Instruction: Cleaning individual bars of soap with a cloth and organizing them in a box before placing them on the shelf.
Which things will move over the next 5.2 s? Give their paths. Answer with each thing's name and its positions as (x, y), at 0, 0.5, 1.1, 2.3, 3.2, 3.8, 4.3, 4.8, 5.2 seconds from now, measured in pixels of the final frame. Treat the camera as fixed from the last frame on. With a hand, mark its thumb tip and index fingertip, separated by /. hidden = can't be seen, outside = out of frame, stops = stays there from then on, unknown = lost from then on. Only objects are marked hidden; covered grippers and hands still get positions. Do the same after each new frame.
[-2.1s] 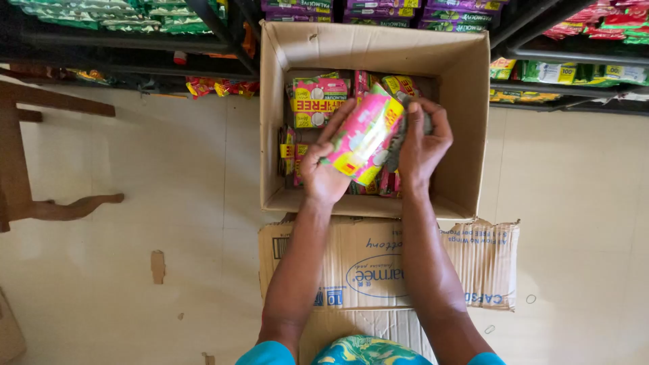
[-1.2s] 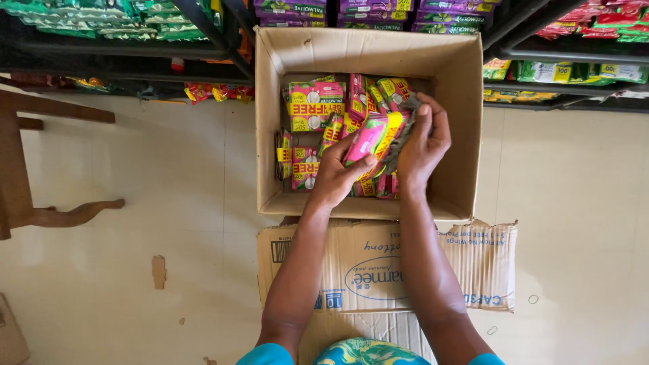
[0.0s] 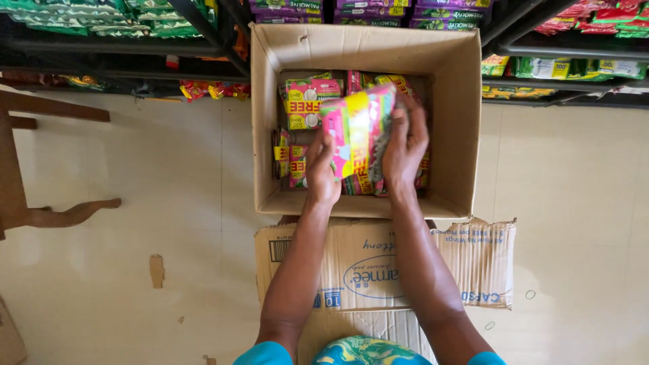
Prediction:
pink and yellow Palmolive soap pack: (357, 132) (367, 131) (333, 113) (348, 133) (368, 145) (330, 118) (357, 127) (361, 141) (369, 158)
grey cleaning cloth: (384, 144) (379, 149) (378, 145) (377, 158) (426, 123) (372, 152) (384, 152) (405, 139) (407, 133)
left hand: (330, 134)/(342, 115) (353, 144)/(358, 121) (309, 131)/(313, 110) (337, 131)/(328, 120) (363, 160)/(358, 141) (330, 128)/(320, 122) (356, 137)/(346, 124) (344, 147)/(347, 142) (364, 158)/(364, 150)
right hand: (401, 111)/(396, 93) (404, 110)/(398, 93) (372, 116)/(377, 106) (391, 110)/(384, 115) (408, 103)/(418, 101) (379, 114)/(367, 126) (411, 109)/(384, 122) (426, 102)/(413, 106) (431, 102)/(416, 103)

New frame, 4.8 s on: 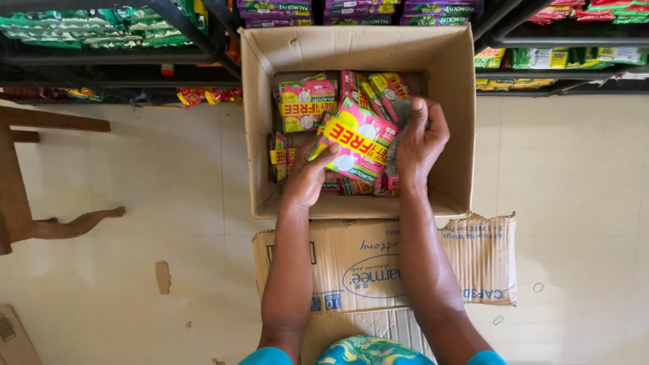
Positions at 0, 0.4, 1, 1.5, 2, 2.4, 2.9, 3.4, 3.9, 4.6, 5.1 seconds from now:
pink and yellow Palmolive soap pack: (355, 141) (364, 157) (355, 157) (344, 134) (367, 154) (341, 128) (370, 155) (356, 151) (315, 126) (327, 131) (337, 114)
grey cleaning cloth: (399, 137) (400, 131) (389, 144) (382, 158) (396, 144) (376, 151) (406, 134) (387, 139) (366, 143) (372, 139) (350, 131)
left hand: (338, 148)/(341, 143) (358, 158)/(359, 150) (346, 157)/(346, 153) (320, 133)/(325, 130) (365, 168)/(360, 144) (338, 141)/(332, 126) (367, 164)/(363, 143) (358, 161)/(352, 139) (308, 140)/(298, 128) (296, 137)/(303, 134) (299, 141)/(317, 125)
right hand: (417, 99)/(405, 104) (422, 99)/(407, 100) (412, 103)/(381, 114) (399, 107)/(386, 124) (422, 99)/(402, 108) (390, 103)/(375, 124) (440, 105)/(414, 103) (407, 100)/(385, 109) (376, 111)/(365, 121) (383, 112)/(376, 118) (315, 148)/(309, 118)

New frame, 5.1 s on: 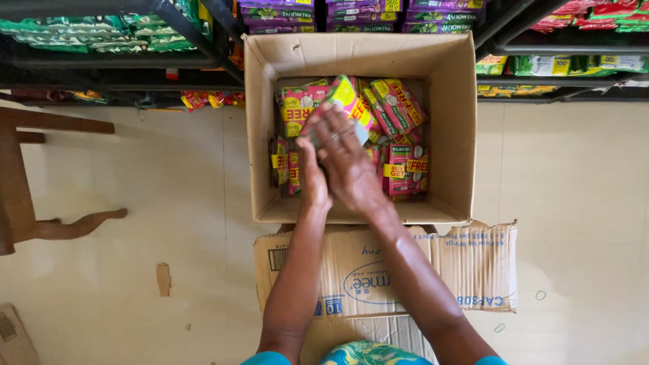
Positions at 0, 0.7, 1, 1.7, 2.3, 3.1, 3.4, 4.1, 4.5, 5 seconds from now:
pink and yellow Palmolive soap pack: (340, 114) (335, 133) (334, 131) (334, 132) (346, 127) (330, 132) (329, 127) (338, 140) (329, 121) (336, 122)
grey cleaning cloth: (353, 132) (355, 116) (349, 119) (347, 121) (350, 132) (344, 119) (340, 121) (362, 117) (332, 129) (358, 127)
left hand: (301, 140)/(320, 125) (295, 135)/(319, 120) (298, 138)/(317, 116) (295, 139)/(309, 117) (303, 144)/(322, 131) (292, 136)/(313, 114) (294, 135)/(311, 116) (297, 135)/(327, 129) (298, 143)/(315, 128) (299, 140)/(329, 131)
right hand: (317, 148)/(312, 118) (352, 127)/(364, 93) (344, 131)/(356, 99) (342, 133)/(352, 101) (320, 146)/(325, 108) (337, 133)/(351, 100) (334, 136)/(345, 104) (359, 126)/(377, 93) (323, 143)/(335, 111) (338, 134)/(359, 90)

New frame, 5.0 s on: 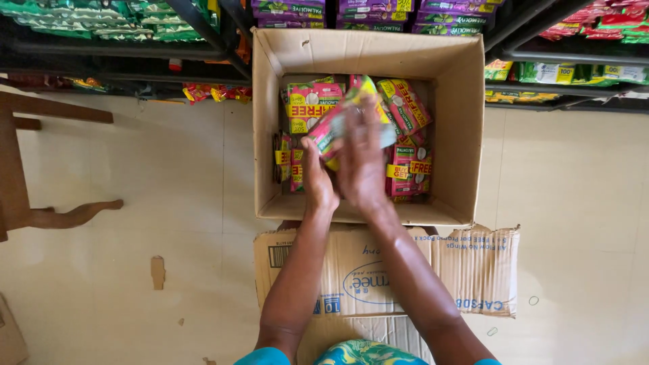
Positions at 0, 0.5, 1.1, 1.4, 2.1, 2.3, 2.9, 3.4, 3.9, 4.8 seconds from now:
pink and yellow Palmolive soap pack: (340, 122) (349, 135) (381, 182) (362, 267) (352, 317) (367, 301) (352, 325) (356, 342) (346, 313) (354, 286)
grey cleaning cloth: (363, 127) (380, 133) (362, 205) (337, 316) (379, 327) outside (369, 358) outside outside outside
left hand: (303, 138)/(332, 131) (324, 142)/(347, 128) (296, 183)/(344, 172) (296, 269)/(331, 255) (298, 315)/(348, 287) (299, 313)/(341, 298) (303, 327)/(343, 304) (297, 348)/(339, 320) (290, 331)/(331, 300) (302, 303)/(334, 288)
right hand: (342, 133)/(366, 90) (352, 135)/(344, 112) (319, 209)/(328, 200) (315, 348)/(309, 313) (384, 337)/(390, 305) outside/(327, 351) outside/(379, 348) outside/(416, 350) outside outside/(337, 357)

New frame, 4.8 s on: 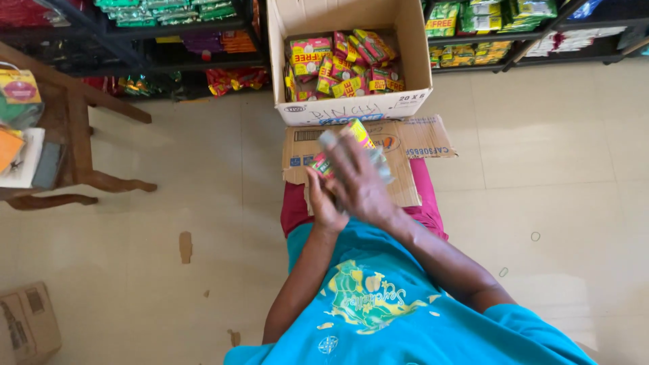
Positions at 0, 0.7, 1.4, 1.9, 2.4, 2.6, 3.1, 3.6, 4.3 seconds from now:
pink and yellow Palmolive soap pack: (343, 157) (340, 171) (334, 178) (344, 181) (353, 191) (360, 192) (368, 174) (353, 162) (344, 179)
grey cleaning cloth: (365, 160) (357, 160) (343, 165) (356, 153) (354, 161) (379, 164) (354, 171) (345, 168) (364, 140)
left hand: (303, 177)/(328, 164) (300, 171)/(331, 156) (299, 178)/(323, 165) (310, 176)/(337, 165) (333, 181)/(359, 177) (337, 188)/(363, 177) (330, 179)/(355, 174) (309, 169)/(344, 159) (305, 175)/(334, 164)
right hand: (324, 184)/(327, 143) (360, 167)/(357, 138) (332, 185)/(325, 154) (349, 166)/(337, 143) (352, 166)/(343, 141) (381, 159)/(374, 148) (349, 203)/(341, 169) (335, 202)/(333, 164) (365, 159)/(368, 122)

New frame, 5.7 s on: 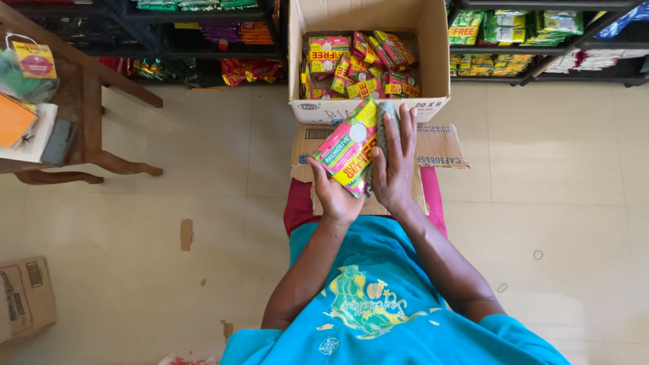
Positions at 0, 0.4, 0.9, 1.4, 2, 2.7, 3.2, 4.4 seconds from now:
pink and yellow Palmolive soap pack: (350, 150) (349, 156) (351, 146) (345, 151) (341, 151) (355, 153) (357, 165) (348, 150)
grey cleaning cloth: (385, 127) (382, 128) (410, 132) (378, 130) (378, 130) (344, 165) (392, 137) (383, 152)
left hand: (304, 155)/(337, 138) (307, 161)/(339, 147) (299, 158)/(327, 146) (298, 160)/(328, 144) (291, 160)/(319, 147) (307, 163)/(336, 151) (312, 162)/(336, 159) (321, 155)/(339, 144)
right hand: (375, 148)/(383, 115) (372, 152)/(376, 118) (416, 133)/(427, 113) (378, 146)/(383, 116) (383, 141)/(382, 117) (336, 188)/(325, 168) (399, 112)/(392, 117) (387, 154)/(396, 127)

